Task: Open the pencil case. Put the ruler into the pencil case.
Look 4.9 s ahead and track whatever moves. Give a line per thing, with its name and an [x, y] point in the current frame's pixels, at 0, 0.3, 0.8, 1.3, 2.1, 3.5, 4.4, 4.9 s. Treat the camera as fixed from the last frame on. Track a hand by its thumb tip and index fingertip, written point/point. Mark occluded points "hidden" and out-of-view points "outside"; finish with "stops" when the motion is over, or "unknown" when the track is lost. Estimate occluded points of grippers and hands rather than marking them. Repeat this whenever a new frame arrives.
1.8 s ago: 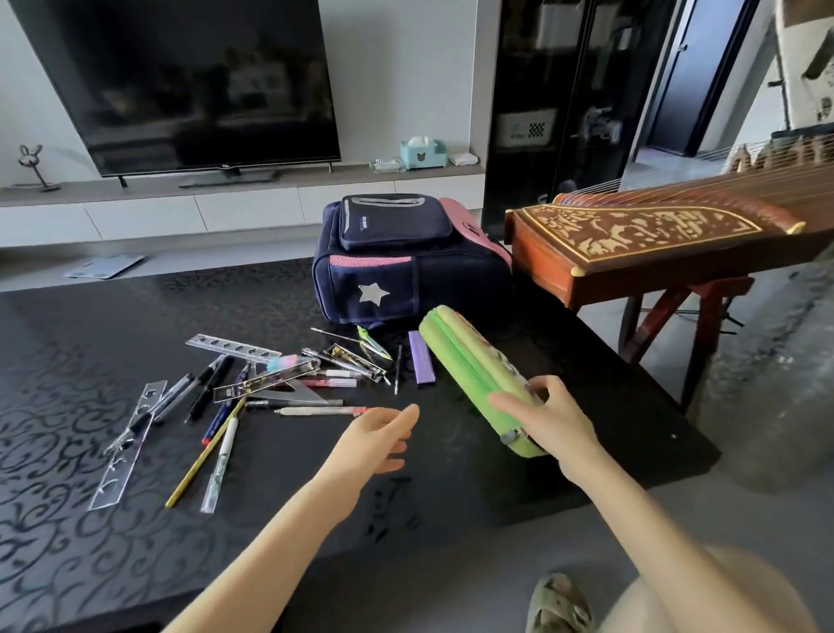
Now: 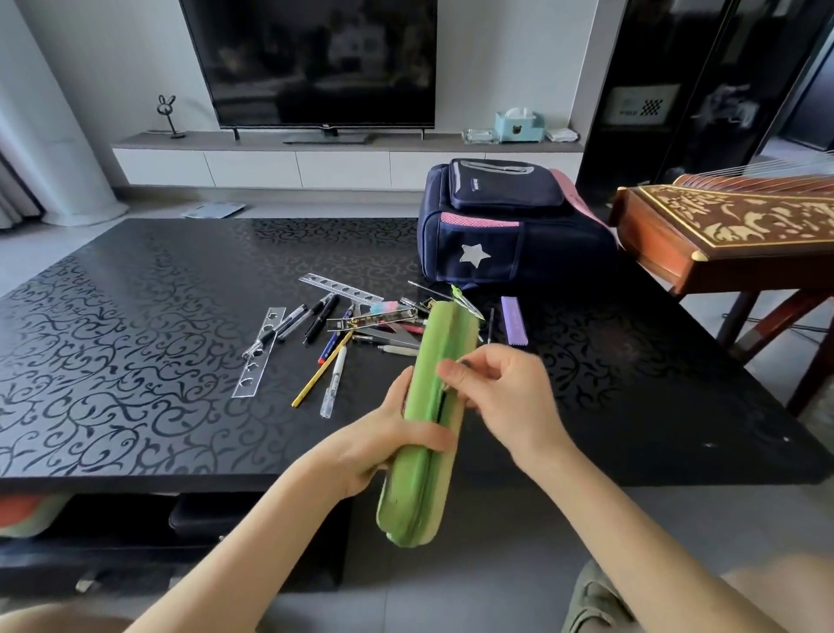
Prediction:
green pencil case: [427, 424] [464, 472] [424, 392] [453, 407] [477, 392] stops
clear stencil ruler with round holes: [259, 352] [259, 352] [259, 352] [259, 352] [259, 352] [216, 379] [397, 363] [487, 371]
clear stencil ruler with shape cutouts: [341, 288] [341, 288] [341, 288] [341, 288] [341, 288] [296, 320] [356, 326] [485, 367]
left hand: [459, 457]/[454, 380] [466, 530]/[476, 385] [441, 386]/[437, 372] [387, 410]/[376, 403] [271, 374]/[245, 375] [252, 404]/[223, 396] [310, 450]/[321, 435] [401, 427]/[415, 417]
right hand: [434, 361]/[447, 378] [502, 375]/[484, 384] [429, 438]/[443, 368] [510, 402]/[473, 361] [375, 353]/[371, 347] [329, 344]/[341, 352] [403, 371]/[393, 378] [558, 394]/[549, 383]

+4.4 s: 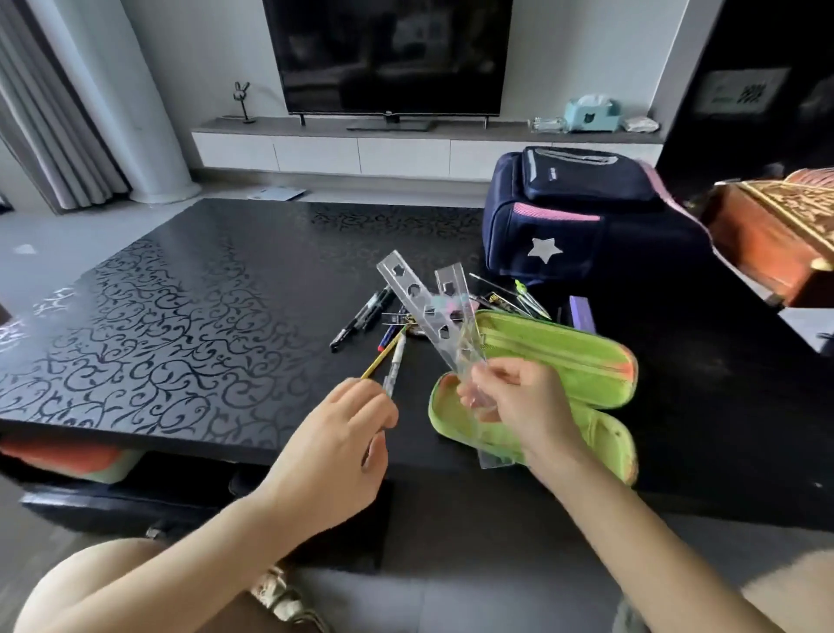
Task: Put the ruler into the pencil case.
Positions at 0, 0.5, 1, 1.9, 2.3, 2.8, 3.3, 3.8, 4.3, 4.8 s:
green pencil case: [547, 395] [539, 398] [514, 400] [522, 406] [521, 405] [512, 411] [520, 411] [513, 403] [505, 401] [512, 405]
clear stencil ruler with round holes: [469, 359] [564, 376] [515, 431] hidden hidden hidden hidden hidden [499, 423] [499, 423]
clear stencil ruler with shape cutouts: [430, 317] [565, 371] [522, 429] hidden hidden hidden hidden hidden [504, 419] [504, 419]
clear triangular set square: [425, 299] [425, 299] [425, 299] [425, 299] [425, 299] [420, 293] [532, 376] [565, 398] [524, 421] [518, 420]
left hand: [378, 439]/[391, 426] [460, 424]/[474, 415] [491, 354]/[492, 359] [448, 339]/[432, 320] [449, 345]/[453, 329] [436, 349]/[435, 348] [434, 346]/[430, 346] [492, 453]/[495, 421] [471, 362]/[472, 375] [465, 372]/[461, 375]
right hand: [475, 368]/[465, 375] [646, 410]/[635, 396] [595, 450]/[579, 439] [582, 360]/[601, 346] [552, 284]/[547, 276] [430, 306]/[444, 299] [530, 370]/[519, 369] [580, 401]/[575, 399] [538, 424]/[529, 416] [447, 315]/[451, 316]

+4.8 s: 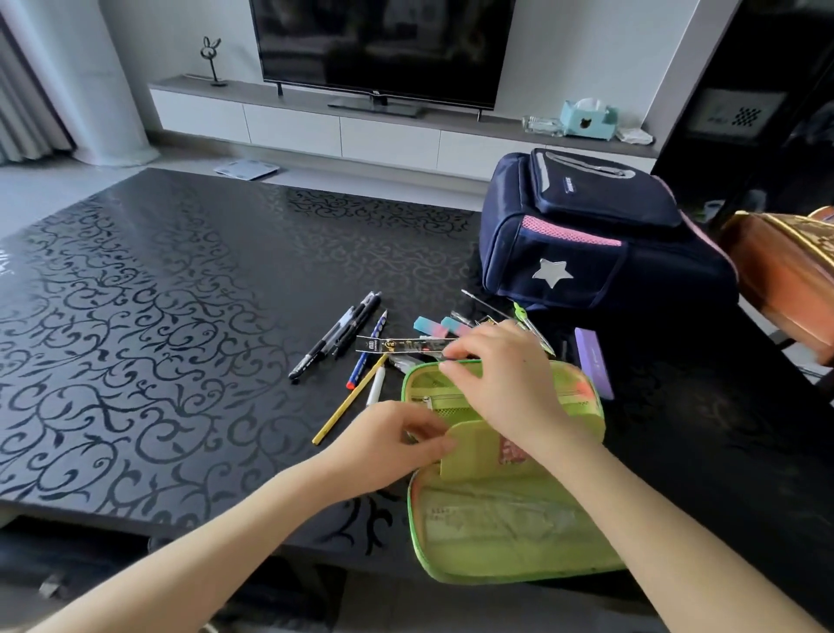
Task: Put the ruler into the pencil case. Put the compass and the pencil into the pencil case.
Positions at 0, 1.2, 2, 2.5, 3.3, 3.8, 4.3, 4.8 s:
flat purple box: [593, 363] [593, 363] [593, 363] [593, 363] [593, 363] [593, 363] [608, 316] [526, 396]
left hand: [460, 437]/[457, 444] [458, 428]/[441, 447] [430, 468]/[470, 477] [389, 368]/[393, 362] [416, 380]/[434, 367] [446, 408]/[455, 390] [489, 411]/[480, 401] [494, 401]/[498, 407]
right hand: [441, 359]/[445, 358] [538, 346]/[526, 349] [626, 430]/[616, 434] [499, 344]/[502, 332] [430, 391]/[439, 391] [599, 349]/[621, 362] [585, 327]/[589, 318] [520, 404]/[503, 395]

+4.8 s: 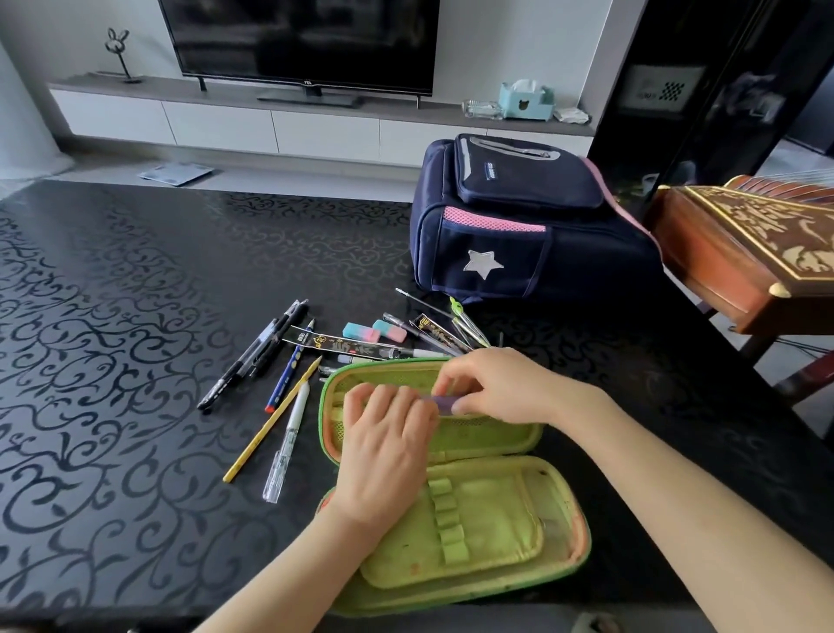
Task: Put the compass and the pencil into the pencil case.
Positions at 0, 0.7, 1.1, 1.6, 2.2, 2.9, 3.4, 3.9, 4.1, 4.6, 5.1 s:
flat purple box: [447, 405] [448, 428] stops
green and silver compass: [467, 322] [465, 320] [456, 305] [451, 410] [418, 397] stops
black and gold refill packet: [440, 334] [440, 334] [440, 334] [440, 334] [440, 334] [440, 334] [452, 330] [452, 298] [454, 327] [468, 345] [454, 299]
thin dark pen refill: [500, 347] [500, 347] [500, 347] [500, 347] [500, 347] [473, 332] [471, 328] [474, 302] [473, 332] [482, 351] [467, 308]
left hand: [420, 411]/[425, 416] [380, 435]/[399, 423] [344, 452]/[353, 431] [367, 401]/[370, 399] [384, 400]/[387, 397] [377, 350]/[379, 357] [373, 375]/[375, 377] [406, 405]/[402, 400] [396, 406]/[392, 390] [386, 400]/[347, 423] [397, 404]/[349, 434]
right hand: [449, 409]/[430, 402] [469, 324]/[484, 334] [471, 317]/[472, 322] [483, 411]/[489, 410] [437, 409]/[446, 412] [471, 328]/[486, 331] [459, 333]/[471, 344] [457, 303]/[455, 316] [456, 328]/[455, 341] [470, 343]/[463, 353] [453, 299]/[448, 315]

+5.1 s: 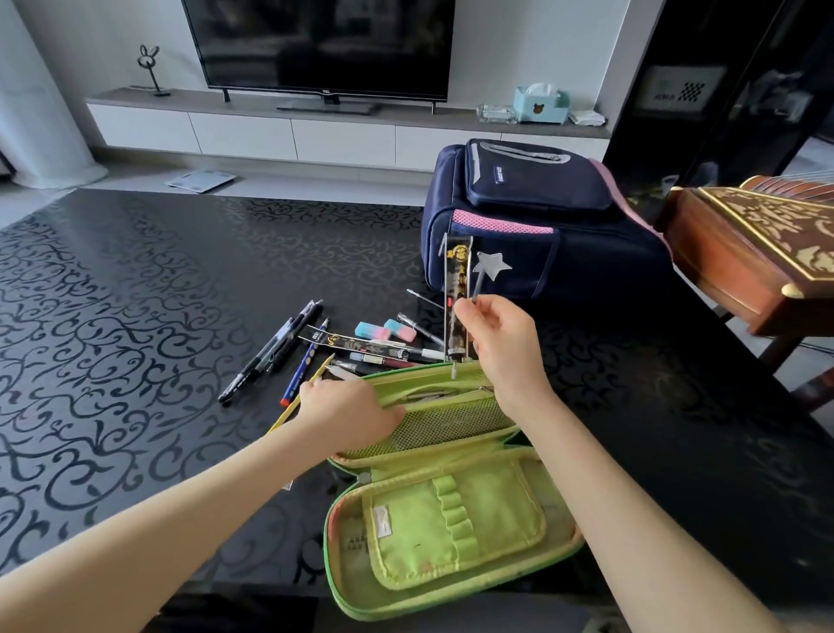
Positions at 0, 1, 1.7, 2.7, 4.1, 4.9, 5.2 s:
green pencil case: [443, 472] [445, 469] [434, 462] [437, 471] [457, 491] [415, 485] [409, 489]
clear protractor: hidden hidden hidden hidden [437, 351] [466, 353] [553, 396]
left hand: [405, 399]/[358, 427] [368, 442]/[390, 419] [398, 420]/[387, 423] [389, 415]/[370, 431] [405, 445]/[415, 449] [329, 413]/[366, 412] [346, 415]/[355, 414]
right hand: [458, 299]/[454, 314] [423, 395]/[427, 408] [465, 320]/[465, 306] [398, 342]/[393, 334] [533, 460]/[501, 453] [492, 342]/[456, 337] [569, 404]/[575, 388]

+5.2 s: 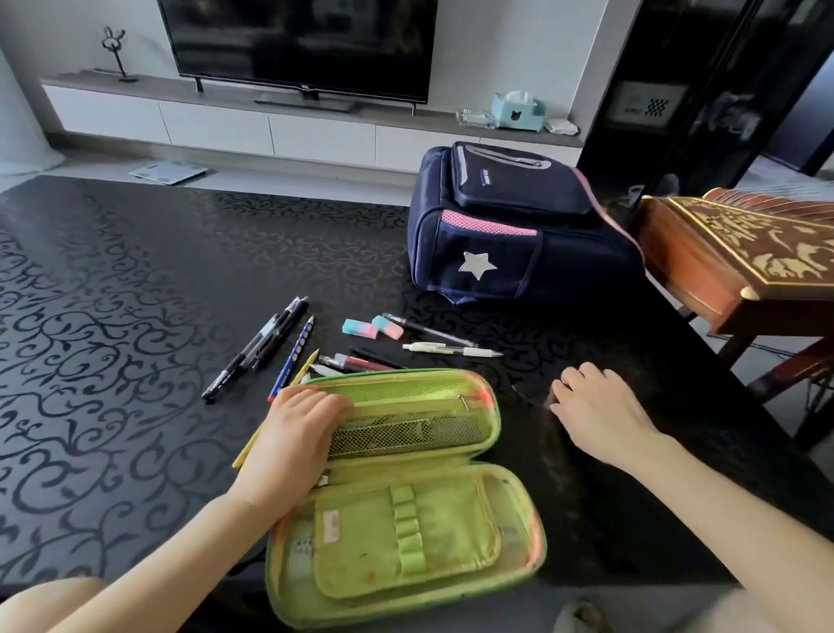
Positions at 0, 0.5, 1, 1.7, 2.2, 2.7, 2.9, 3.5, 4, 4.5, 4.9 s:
green pencil case: [401, 483] [427, 495] [426, 498] [426, 492] [421, 477] [428, 493] [431, 490] [468, 485] [465, 496] [461, 492] [466, 489]
black and gold refill packet: hidden hidden hidden hidden [435, 408] [435, 408] [435, 408] [435, 408] [423, 416] [557, 359] [581, 354]
clear protractor: [537, 392] [596, 531] [556, 565] hidden hidden hidden hidden hidden hidden hidden hidden
left hand: [338, 411]/[347, 410] [443, 537]/[413, 505] [403, 456]/[393, 462] [399, 544]/[404, 530] [426, 416]/[417, 408] [497, 428]/[499, 420] [506, 422]/[512, 419] [344, 410]/[346, 429] [353, 411]/[348, 435] [374, 411]/[365, 422] [378, 415]/[379, 426]
right hand: [552, 399]/[557, 384] [596, 591]/[621, 519] [601, 562]/[597, 567] [553, 459]/[562, 493] [487, 384]/[486, 397] [521, 414]/[514, 418] [533, 420]/[522, 418] [550, 401]/[543, 399] [449, 447]/[464, 423] [561, 388]/[554, 403] [570, 388]/[563, 414]

